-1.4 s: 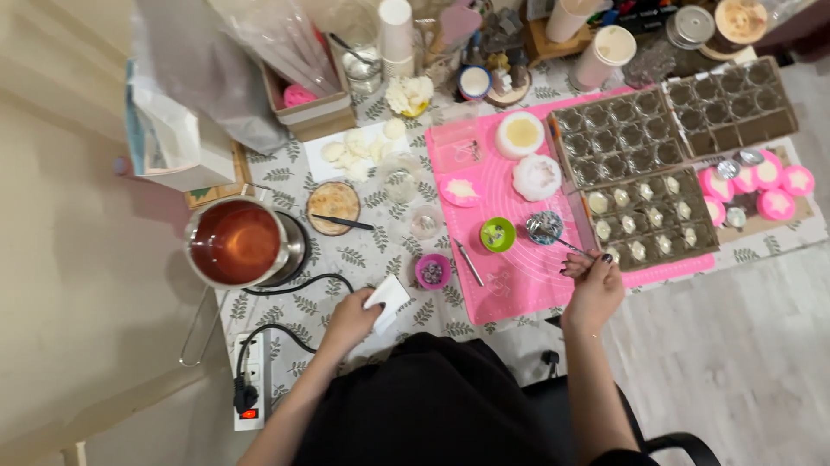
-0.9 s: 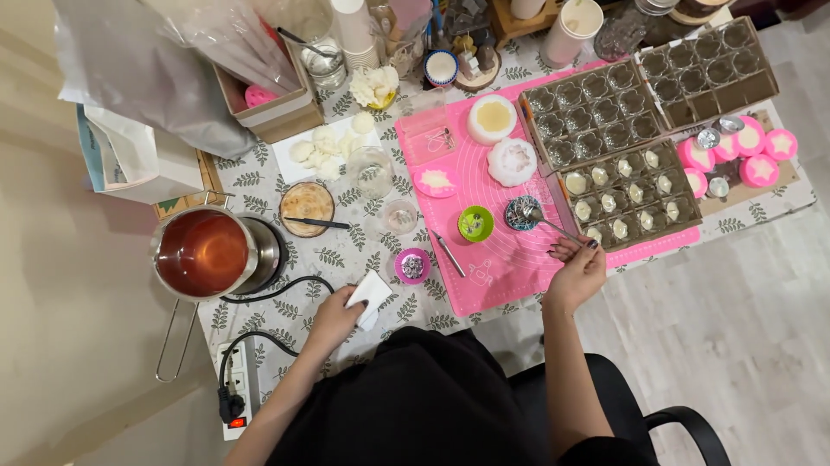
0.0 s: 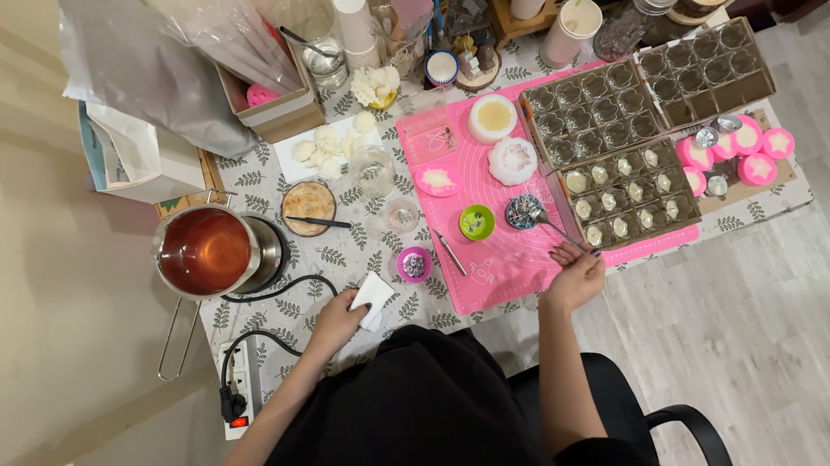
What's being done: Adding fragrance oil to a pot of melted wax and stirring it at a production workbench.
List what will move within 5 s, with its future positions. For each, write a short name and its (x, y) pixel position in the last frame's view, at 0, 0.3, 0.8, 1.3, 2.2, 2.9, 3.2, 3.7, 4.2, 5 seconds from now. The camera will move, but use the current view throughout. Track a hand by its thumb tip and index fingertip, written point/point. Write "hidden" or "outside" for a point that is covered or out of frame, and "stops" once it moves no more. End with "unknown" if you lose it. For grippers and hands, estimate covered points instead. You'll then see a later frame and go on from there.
long metal spoon: (562, 233) (571, 231) (495, 207) (218, 256) (171, 275) (173, 277) (208, 254) (547, 213) (545, 230) (546, 234)
folded white paper napkin: (373, 299) (370, 292) (375, 283) (359, 290) (359, 290) (359, 290) (359, 290) (359, 290) (359, 290) (351, 285)
left hand: (367, 307)/(364, 298) (364, 299)/(362, 290) (363, 297)/(344, 274) (186, 351)/(132, 348) (205, 346)/(180, 329) (201, 343)/(175, 328) (210, 345)/(175, 328) (267, 310)/(232, 270) (368, 294)/(352, 247) (332, 286)/(322, 265)
right hand: (592, 251)/(580, 244) (606, 249)/(592, 244) (544, 213)/(529, 214) (249, 238)/(246, 236) (170, 273)/(170, 268) (179, 267)/(179, 262) (239, 233)/(232, 238) (559, 237)/(560, 224) (551, 253)/(551, 238) (565, 260)/(562, 242)

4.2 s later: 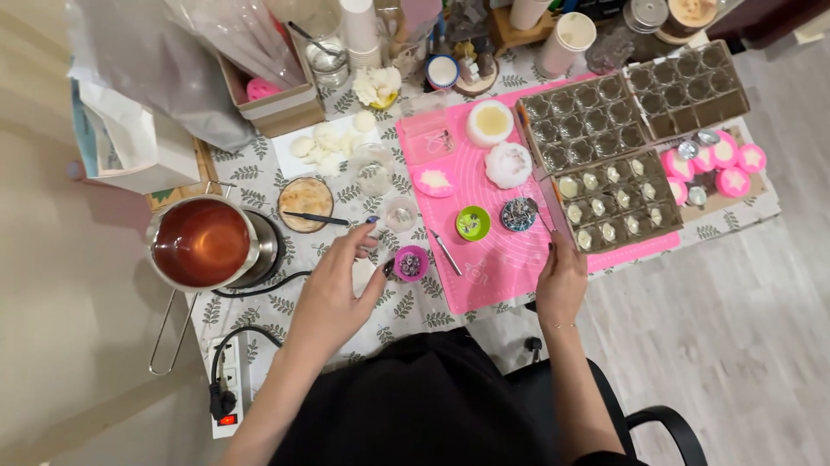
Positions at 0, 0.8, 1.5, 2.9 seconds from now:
long metal spoon: (549, 225) (549, 229) (396, 238) (282, 244)
folded white paper napkin: (364, 276) (354, 273) (358, 251) (259, 232)
left hand: (382, 273)/(370, 226) (340, 270)/(330, 249) (341, 268)/(348, 255) (209, 271)/(254, 261)
right hand: (553, 247)/(554, 233) (566, 254)/(564, 237) (432, 260)/(418, 253) (328, 268)/(315, 265)

